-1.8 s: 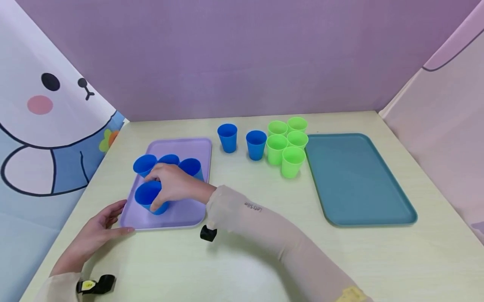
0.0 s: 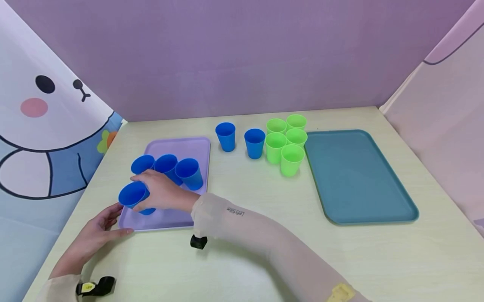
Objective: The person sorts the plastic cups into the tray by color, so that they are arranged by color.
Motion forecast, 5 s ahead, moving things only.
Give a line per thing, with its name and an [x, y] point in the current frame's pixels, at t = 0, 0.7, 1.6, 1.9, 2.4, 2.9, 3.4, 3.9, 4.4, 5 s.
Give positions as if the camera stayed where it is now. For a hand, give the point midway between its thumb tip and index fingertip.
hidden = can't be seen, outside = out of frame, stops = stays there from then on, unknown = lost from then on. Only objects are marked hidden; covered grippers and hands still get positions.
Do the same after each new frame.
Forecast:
blue plastic cup: [226, 137] [226, 137] [226, 137] [226, 137] [226, 137] [226, 137] [226, 137] [225, 134] [223, 136] [212, 132]

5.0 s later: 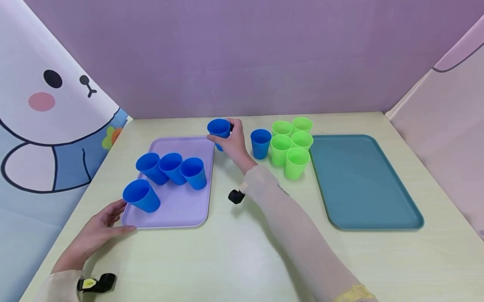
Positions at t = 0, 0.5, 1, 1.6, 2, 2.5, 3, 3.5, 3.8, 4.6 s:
blue plastic cup: [219, 133] [216, 130] [218, 132] [212, 142] [195, 163] [173, 185] [159, 201] stops
right hand: [217, 126] [213, 123] [213, 126] [207, 137] [190, 159] [168, 185] [154, 201] [153, 201] [153, 201] [166, 202]

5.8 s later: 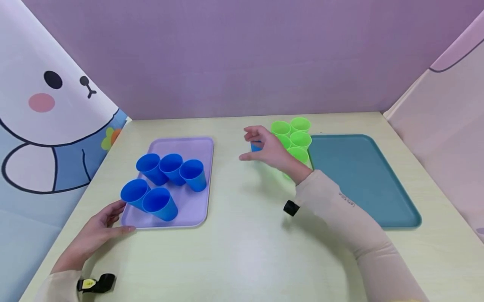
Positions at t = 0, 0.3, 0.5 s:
right hand: [240, 142] [253, 131] [256, 128]

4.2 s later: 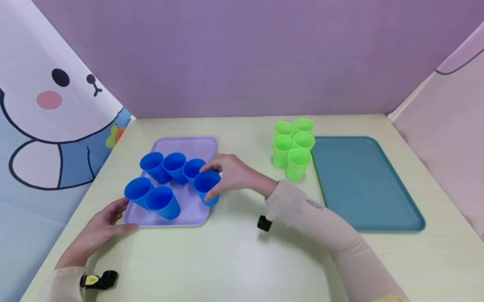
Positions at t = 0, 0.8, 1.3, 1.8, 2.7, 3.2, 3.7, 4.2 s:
blue plastic cup: [208, 187] [193, 199] stops
left hand: [132, 210] [132, 210] [132, 209] [132, 210] [120, 186] [191, 184] [267, 203] [303, 211]
right hand: [200, 186] [186, 200] [185, 199] [189, 195] [245, 165] [284, 145] [312, 128] [321, 120]

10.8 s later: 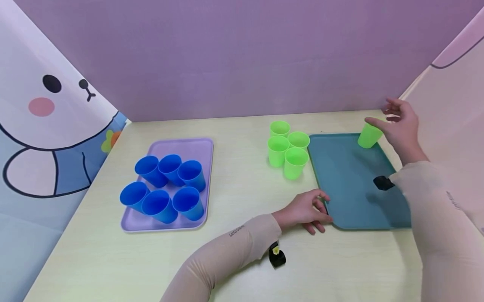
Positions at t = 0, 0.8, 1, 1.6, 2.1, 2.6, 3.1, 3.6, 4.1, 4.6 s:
green plastic cup: [299, 141] [299, 141] [299, 141] [299, 141] [298, 140] [297, 140] [301, 136] [309, 134] [324, 129] [339, 130]
right hand: [375, 107] [318, 125] [311, 130] [301, 137] [297, 140] [298, 140] [302, 135] [312, 129] [327, 124] [342, 124]

